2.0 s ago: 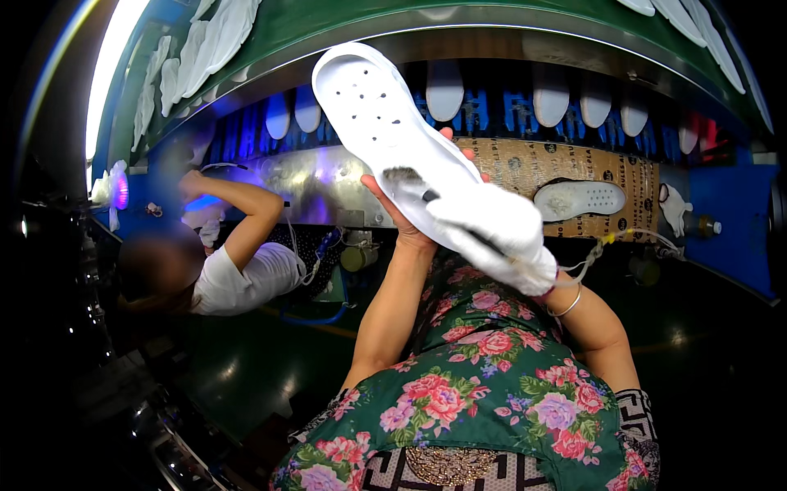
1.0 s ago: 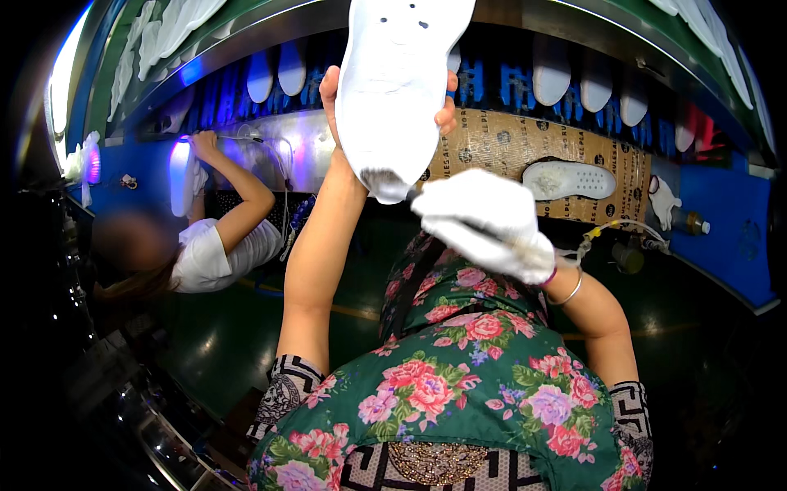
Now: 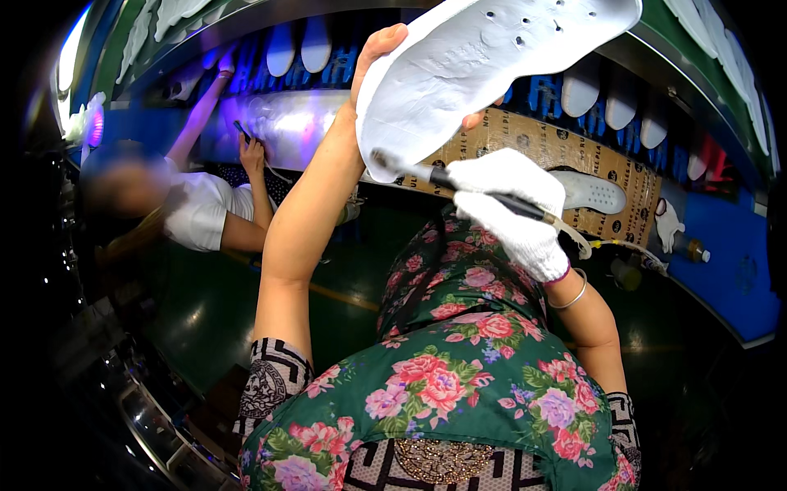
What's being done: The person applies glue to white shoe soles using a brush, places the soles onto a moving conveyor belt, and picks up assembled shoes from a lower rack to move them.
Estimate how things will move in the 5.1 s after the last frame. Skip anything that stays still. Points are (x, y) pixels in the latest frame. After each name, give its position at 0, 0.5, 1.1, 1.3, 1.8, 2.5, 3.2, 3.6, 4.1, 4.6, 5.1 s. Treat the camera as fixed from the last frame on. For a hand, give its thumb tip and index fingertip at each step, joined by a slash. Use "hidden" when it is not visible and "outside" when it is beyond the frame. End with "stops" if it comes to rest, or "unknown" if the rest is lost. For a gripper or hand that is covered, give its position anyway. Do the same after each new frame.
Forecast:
glue brush with feed tube: (453, 182) (470, 163) (457, 169) (565, 154) (545, 164) (558, 164) (573, 165) (573, 159) (582, 138) (514, 160) (505, 151)
white perforated shoe sole: (473, 68) (438, 63) (408, 111) (346, 97) hidden hidden hidden outside stops
white perforated shoe sole: hidden outside outside outside hidden hidden hidden (176, 10) (259, 119) (466, 206) (472, 187)
left hand: (390, 26)/(497, 51) (387, 50)/(466, 55) (352, 106)/(434, 89) (253, 147)/(399, 70) outside outside outside (192, 12)/(187, 16) (188, 158)/(182, 145) (428, 148)/(465, 139) (399, 163)/(485, 143)
right hand: (457, 207)/(455, 184) (481, 169)/(472, 153) (470, 185)/(467, 158) (577, 158)/(572, 136) (558, 168)/(557, 154) (573, 168)/(569, 154) (591, 167)/(587, 161) (588, 160)/(584, 151) (602, 137)/(590, 122) (526, 171)/(521, 141) (508, 176)/(516, 144)

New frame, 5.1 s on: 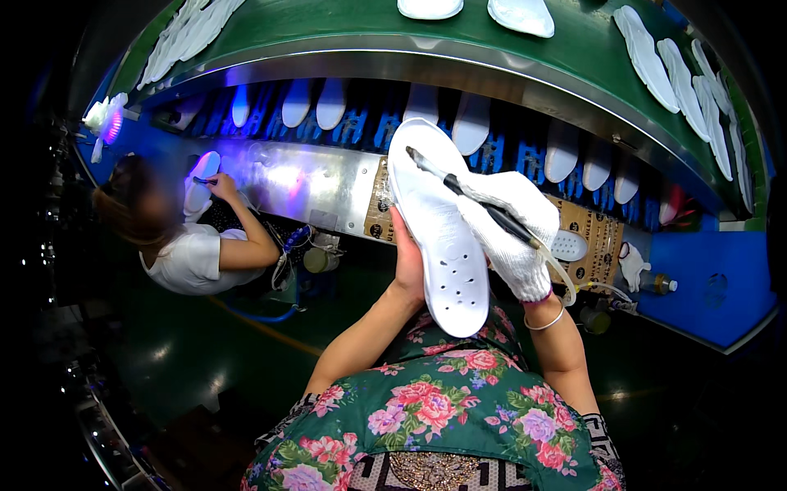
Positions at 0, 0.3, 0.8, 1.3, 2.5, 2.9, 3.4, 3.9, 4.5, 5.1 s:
glue brush with feed tube: (462, 190) (454, 190) (414, 219) (427, 200) (395, 253) (395, 257) (402, 236) (401, 239) (451, 172) (433, 212)
white perforated shoe sole: (440, 227) (452, 231) (410, 214) (391, 201) (351, 163) (368, 143) (415, 155) (422, 170) (415, 179) (400, 199)
left hand: (382, 208)/(454, 194) (405, 213)/(460, 198) (362, 205)/(421, 187) (337, 194)/(393, 167) (292, 161)/(391, 150) (304, 134)/(404, 126) (365, 109)/(435, 136) (424, 123)/(440, 140) (409, 169)/(432, 164) (355, 213)/(415, 174)
right hand: (465, 210)/(471, 184) (455, 222)/(449, 191) (426, 241)/(418, 222) (429, 228)/(426, 206) (403, 268)/(395, 252) (405, 271)/(396, 255) (407, 263)/(397, 249) (411, 254)/(401, 240) (457, 179)/(455, 167) (438, 229)/(436, 208)

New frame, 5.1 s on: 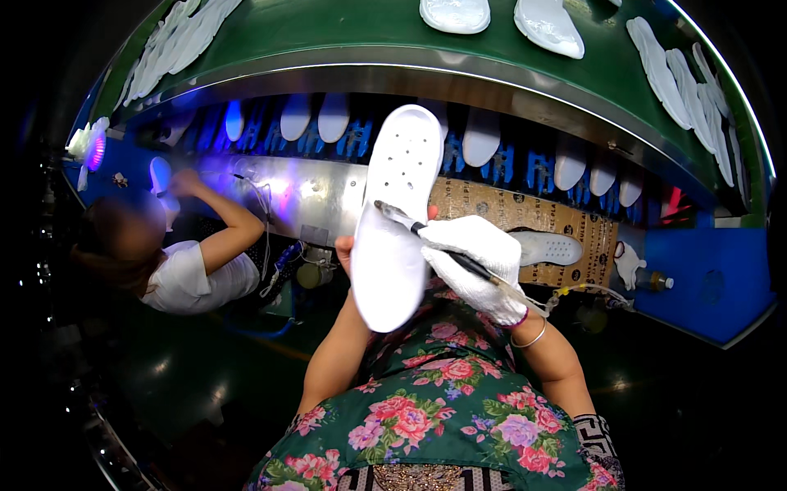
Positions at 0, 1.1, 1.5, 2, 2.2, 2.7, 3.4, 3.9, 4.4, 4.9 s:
glue brush with feed tube: (429, 236) (420, 209) (407, 223) (429, 219) (411, 254) (416, 250) (409, 251) (399, 270) (401, 253) (484, 137)
white perforated shoe sole: (395, 218) (416, 187) (396, 174) (387, 165) (383, 166) (396, 159) (423, 155) (451, 162) (411, 142) (425, 189)
left hand: (348, 235)/(410, 191) (377, 220)/(439, 181) (346, 200)/(429, 161) (337, 196)/(411, 145) (334, 190)/(414, 146) (337, 166)/(425, 149) (353, 132)/(450, 147) (364, 148)/(450, 147) (349, 141)/(419, 130) (381, 180)/(434, 163)
right hand: (435, 252)/(432, 231) (426, 233)/(431, 202) (424, 238)/(423, 216) (427, 247)/(425, 227) (424, 262)/(420, 245) (416, 272)/(411, 257) (414, 275)/(404, 261) (411, 289)/(401, 276) (411, 259)/(406, 246) (483, 160)/(483, 144)

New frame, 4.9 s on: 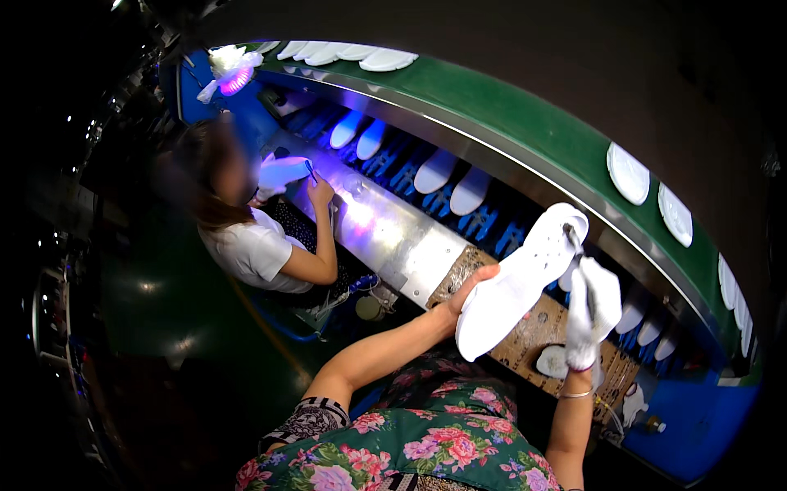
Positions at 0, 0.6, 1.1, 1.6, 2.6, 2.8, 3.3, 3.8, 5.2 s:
glue brush with feed tube: (582, 261) (564, 316) (554, 325) (558, 326) (538, 330) (539, 330) (552, 327) (535, 318) (515, 320)
white perforated shoe sole: (519, 282) (488, 159) (502, 95) (502, 95) (502, 95) (502, 95) (502, 95) hidden hidden
white perforated shoe sole: (387, 59) (387, 59) (387, 59) (390, 58) (464, 345) (486, 352) (509, 333) (520, 333) (496, 297)
left hand: (495, 262)/(532, 265) (434, 129)/(514, 134) (479, 122)/(452, 93) (436, 75)/(411, 50) (461, 258)/(473, 247) (474, 284)/(509, 296) (477, 302)/(524, 304) (492, 308)/(532, 310) (455, 272)/(507, 278)
right hand: (574, 278)/(580, 267) (571, 318)/(573, 307) (562, 326)/(564, 315) (568, 328)/(569, 317) (550, 338)/(550, 318) (545, 343)/(547, 324) (551, 343)/(561, 328) (535, 337)/(541, 319) (511, 343)/(513, 328)

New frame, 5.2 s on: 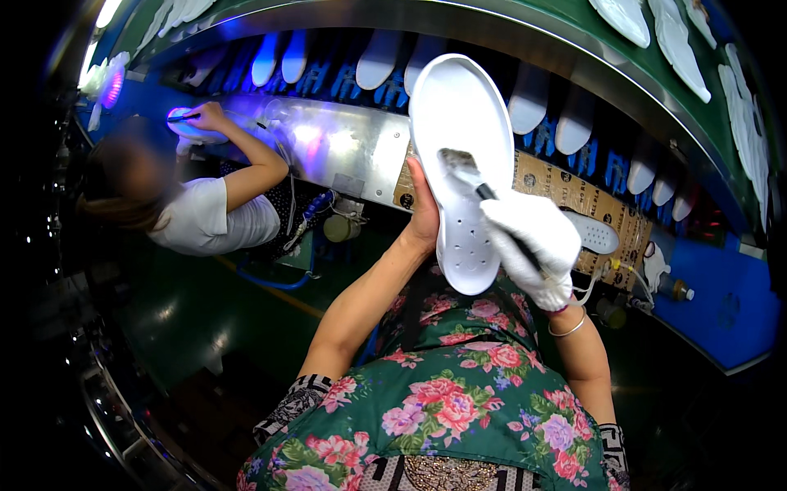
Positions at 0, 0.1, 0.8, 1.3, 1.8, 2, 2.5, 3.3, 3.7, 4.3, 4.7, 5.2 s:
glue brush with feed tube: (489, 198) (470, 216) (453, 238) (458, 233) (453, 220) (441, 238) (511, 167) (474, 215) (473, 178) (511, 157) (505, 163) (468, 198)
white perforated shoe sole: (464, 172) (456, 167) (405, 141) (416, 125) (472, 138) (478, 146) (456, 145) (444, 202) (456, 193) (481, 191) (467, 166) (454, 143)
left hand: (398, 156)/(471, 145) (388, 154)/(473, 142) (343, 145)/(453, 132) (346, 98)/(462, 108) (432, 84)/(489, 106) (462, 86)/(493, 106) (432, 116)/(474, 119) (397, 202)/(461, 171) (397, 198)/(464, 178) (430, 196)/(494, 183) (406, 172)/(479, 150) (389, 150)/(486, 127)
right hand: (494, 228)/(489, 209) (481, 241)/(476, 222) (459, 261)/(455, 243) (458, 247)/(455, 230) (453, 249)/(443, 232) (451, 257)/(442, 241) (515, 179)/(514, 163) (481, 234)/(482, 217) (480, 202)/(481, 181) (513, 179)/(515, 160) (506, 186)/(512, 167) (476, 224)/(475, 206)

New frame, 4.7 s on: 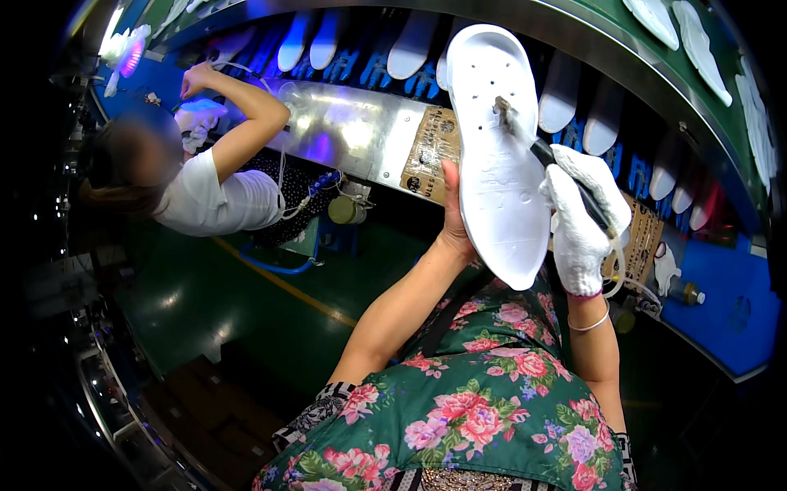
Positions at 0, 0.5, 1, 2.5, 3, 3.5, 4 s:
glue brush with feed tube: (546, 156) (505, 192) (504, 213) (481, 238) (486, 226) (534, 169) (574, 217)
white perforated shoe sole: (499, 157) (486, 132) (479, 118) (513, 119) (493, 109) (485, 176) (397, 145)
left hand: (435, 160)/(510, 141) (417, 135)/(519, 118) (412, 116)/(519, 112) (454, 52)/(565, 111) (446, 73)/(521, 90) (441, 144)/(502, 151) (287, 183)/(426, 118)
right hand: (546, 182)/(553, 162) (512, 220)/(513, 201) (510, 232)/(510, 209) (495, 259)/(488, 242) (504, 229)/(498, 213) (530, 190)/(528, 173) (584, 220)/(582, 206)

